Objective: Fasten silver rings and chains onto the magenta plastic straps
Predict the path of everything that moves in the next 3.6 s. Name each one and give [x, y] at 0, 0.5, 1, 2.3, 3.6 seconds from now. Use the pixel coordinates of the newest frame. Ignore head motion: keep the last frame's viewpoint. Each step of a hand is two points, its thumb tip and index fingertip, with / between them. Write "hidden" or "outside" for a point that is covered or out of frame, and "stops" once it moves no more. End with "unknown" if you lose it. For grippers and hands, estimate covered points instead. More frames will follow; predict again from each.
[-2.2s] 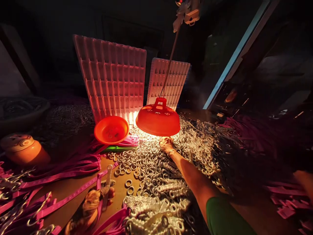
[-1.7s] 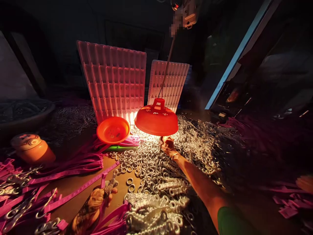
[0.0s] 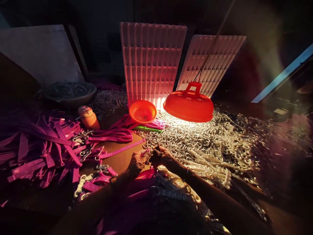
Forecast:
magenta plastic strap: [144, 155] [145, 156] [145, 155] [145, 153] [148, 203]
pale silver chain with end rings: [149, 155] [150, 156] [149, 155] [150, 150] [159, 198]

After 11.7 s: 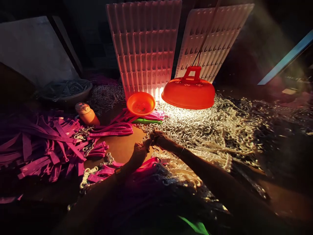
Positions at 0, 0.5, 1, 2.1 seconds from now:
magenta plastic strap: [145, 149] [145, 150] [149, 163] [146, 196]
pale silver chain with end rings: [151, 141] [149, 141] [157, 167] [159, 189]
left hand: [152, 141]/[148, 148] [151, 142]/[148, 147] [159, 171]/[151, 179] [157, 203]/[152, 215]

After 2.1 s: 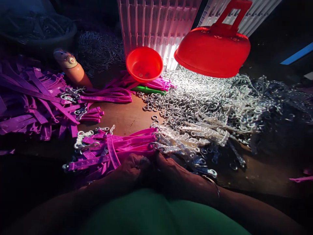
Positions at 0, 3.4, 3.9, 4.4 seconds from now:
magenta plastic strap: hidden [125, 108] [127, 108] [138, 117]
pale silver chain with end rings: hidden [231, 101] [211, 106] [167, 112]
left hand: [157, 168]/[149, 176] [119, 110]/[125, 105] [126, 109]/[127, 108] [145, 110]/[145, 107]
right hand: [164, 181]/[150, 160] [239, 94]/[236, 95] [235, 95]/[235, 98] [181, 99]/[181, 100]

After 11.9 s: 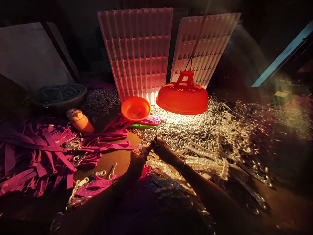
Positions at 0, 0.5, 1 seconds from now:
magenta plastic strap: [145, 160] [142, 153] [146, 204]
pale silver chain with end rings: [151, 148] [154, 152] [158, 199]
left hand: [152, 149]/[142, 156] [154, 150]/[151, 156] [158, 213]/[160, 226]
right hand: [152, 142]/[154, 146] [154, 165]/[149, 152] [166, 217]/[159, 211]

